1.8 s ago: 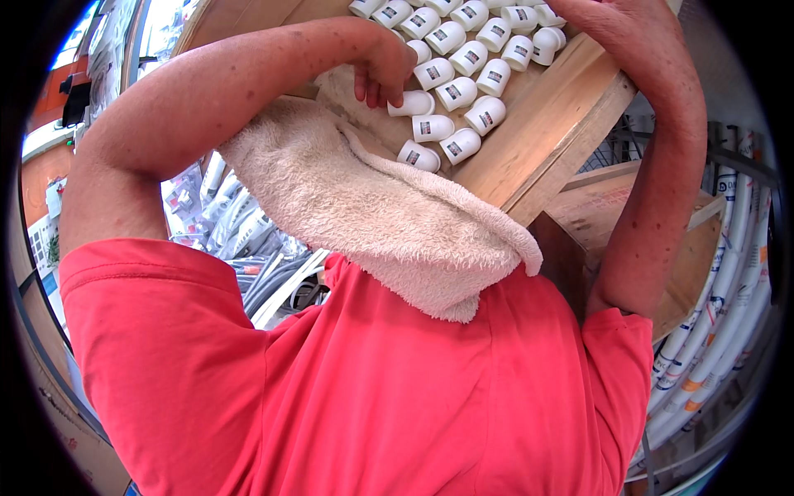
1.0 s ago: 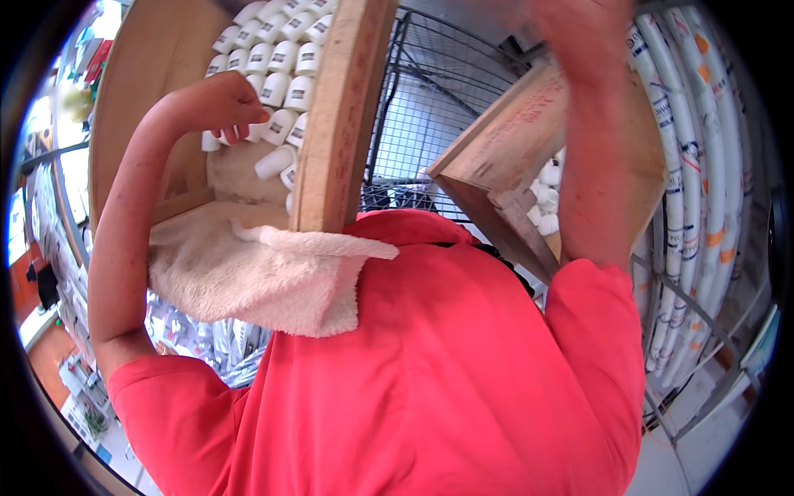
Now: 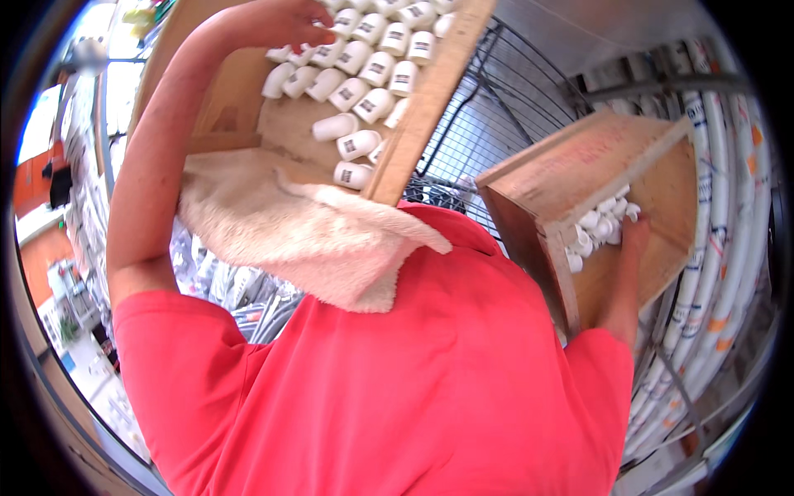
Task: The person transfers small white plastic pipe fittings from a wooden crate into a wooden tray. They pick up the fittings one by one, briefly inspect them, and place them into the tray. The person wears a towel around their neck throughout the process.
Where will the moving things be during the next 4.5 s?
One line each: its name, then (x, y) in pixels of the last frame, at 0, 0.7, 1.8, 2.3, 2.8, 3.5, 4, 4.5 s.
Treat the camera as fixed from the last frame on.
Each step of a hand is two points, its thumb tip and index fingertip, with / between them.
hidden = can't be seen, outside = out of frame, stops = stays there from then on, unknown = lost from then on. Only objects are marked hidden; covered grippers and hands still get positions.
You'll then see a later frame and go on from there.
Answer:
white plastic elbow fitting: hidden (635, 213) (626, 76) outside outside outside (305, 39) (243, 119)
left hand: (328, 37)/(328, 29) (342, 35)/(338, 22) (426, 10)/outside outside outside outside (346, 46)/(331, 20) (293, 124)/(280, 101)
right hand: (626, 215)/(637, 213) (630, 215)/(642, 218) (665, 93)/(628, 60) (513, 19)/outside outside outside outside outside

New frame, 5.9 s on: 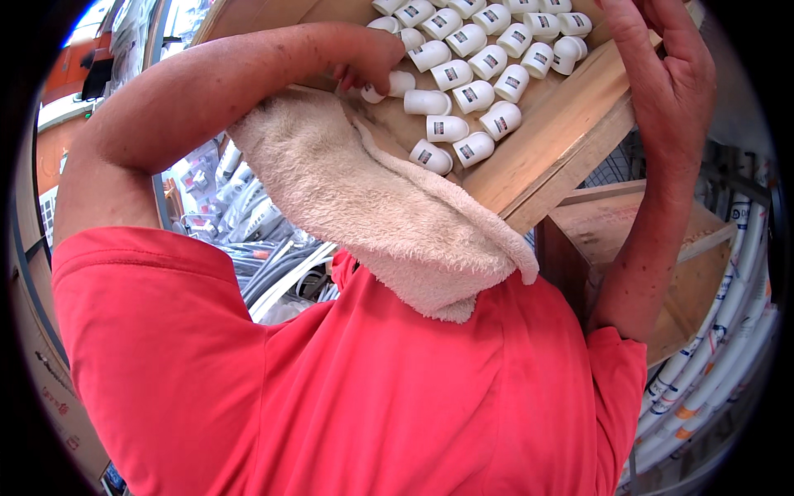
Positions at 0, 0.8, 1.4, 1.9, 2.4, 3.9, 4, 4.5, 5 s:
white plastic elbow fitting: (391, 86) (408, 81) (412, 72) stops
white plastic elbow fitting: hidden hidden hidden hidden hidden (674, 14) outside (437, 9) (359, 38)
left hand: (376, 93)/(369, 82) (393, 84)/(385, 77) (391, 65)/(383, 64) (403, 11)/(401, 1) (407, 12)/(398, 1) outside outside outside (362, 49)/(350, 35)
right hand: outside outside (658, 22)/outside (729, 294)/(728, 279) (595, 244)/(615, 236) unknown

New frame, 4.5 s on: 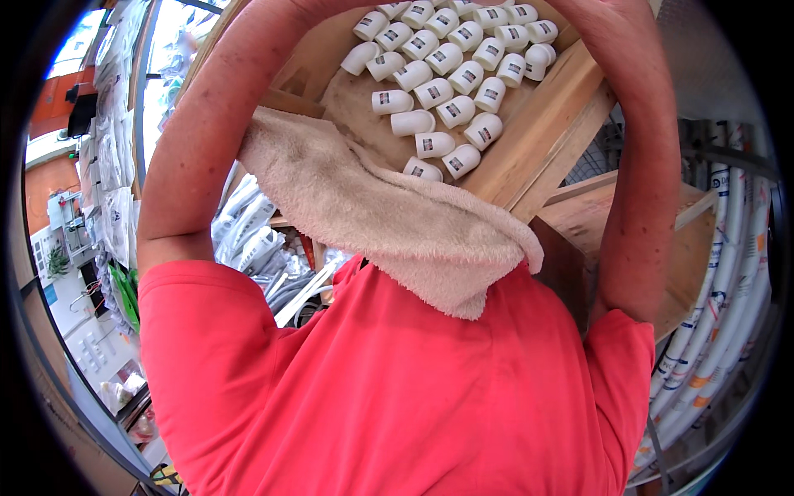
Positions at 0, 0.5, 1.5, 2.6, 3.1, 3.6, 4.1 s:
white plastic elbow fitting: (429, 31) (346, 66) (361, 90) stops
left hand: outside (348, 74)/(335, 62) (347, 104)/(320, 100) (339, 91)/(329, 85) (341, 100)/(321, 94) (343, 93)/(335, 90) (345, 73)/(327, 69)
right hand: outside outside outside outside outside outside (742, 160)/(740, 142)

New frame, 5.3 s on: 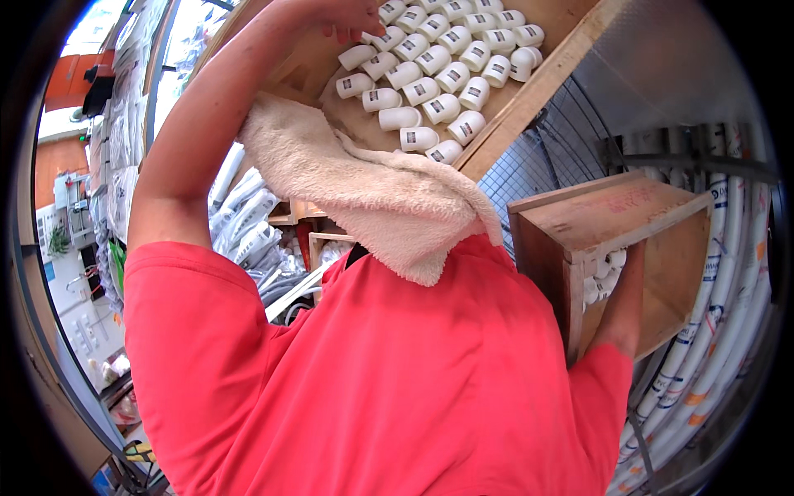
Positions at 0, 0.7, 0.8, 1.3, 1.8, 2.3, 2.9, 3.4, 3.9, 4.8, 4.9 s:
white plastic elbow fitting: hidden hidden hidden (668, 261) (762, 225) outside outside (409, 22) (328, 67) (330, 89) (330, 90)
left hand: (376, 32)/(361, 39) (384, 36)/(371, 40) (384, 36)/(373, 39) (410, 16)/(405, 10) outside outside (485, 5)/(472, 6) (393, 29)/(387, 8) (323, 69)/(324, 50) (321, 96)/(312, 88) (321, 94)/(315, 86)
right hand: (628, 210)/(633, 207) (636, 219)/(640, 219) (638, 221)/(642, 221) (680, 260)/(669, 265) (773, 249)/(767, 231) outside (465, 15)/outside (451, 16)/outside (457, 20)/outside (456, 12)/outside (456, 12)/outside

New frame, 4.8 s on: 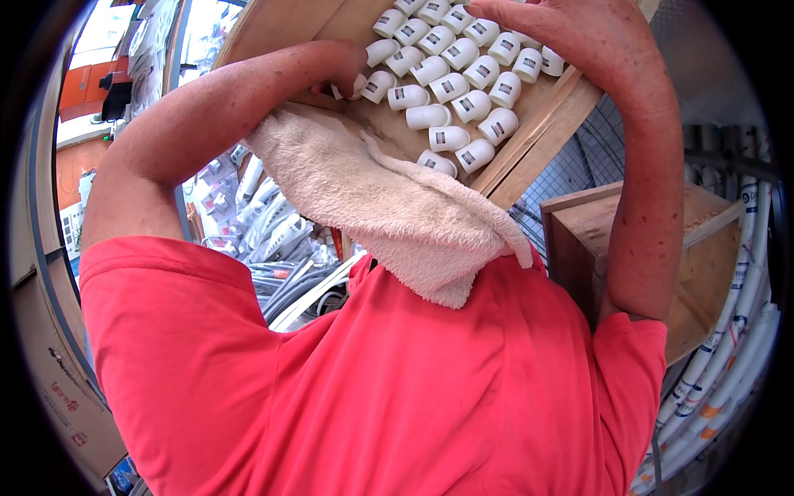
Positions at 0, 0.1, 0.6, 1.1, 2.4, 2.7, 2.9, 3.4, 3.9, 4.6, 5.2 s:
left hand: (345, 94)/(335, 85) (345, 91)/(338, 83) (346, 79)/(343, 77) (354, 73)/(353, 73) (375, 94)/(366, 82) (378, 90)/(374, 77) (379, 82)/(375, 71) (396, 99)/(385, 90) (365, 88)/(356, 87) (387, 85)/(377, 86) (384, 67)/(372, 69)

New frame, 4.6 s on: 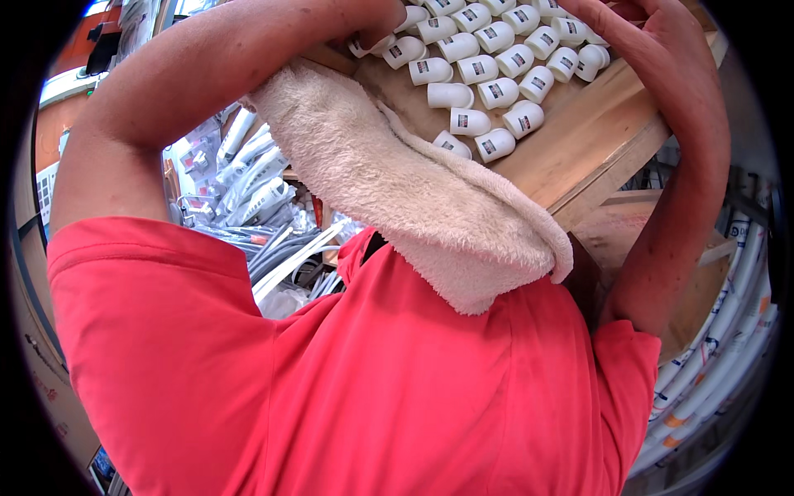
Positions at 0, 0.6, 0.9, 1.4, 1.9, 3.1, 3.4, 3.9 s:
left hand: (407, 53)/(395, 53) (408, 34)/(393, 35) (423, 55)/(406, 56) (413, 88)/(403, 89) (467, 6)/(457, 2) outside outside outside
right hand: (561, 2)/outside (566, 4)/outside (568, 8)/outside (590, 10)/outside outside (637, 257)/(646, 251) (642, 260)/(648, 257) (682, 298)/(689, 300)

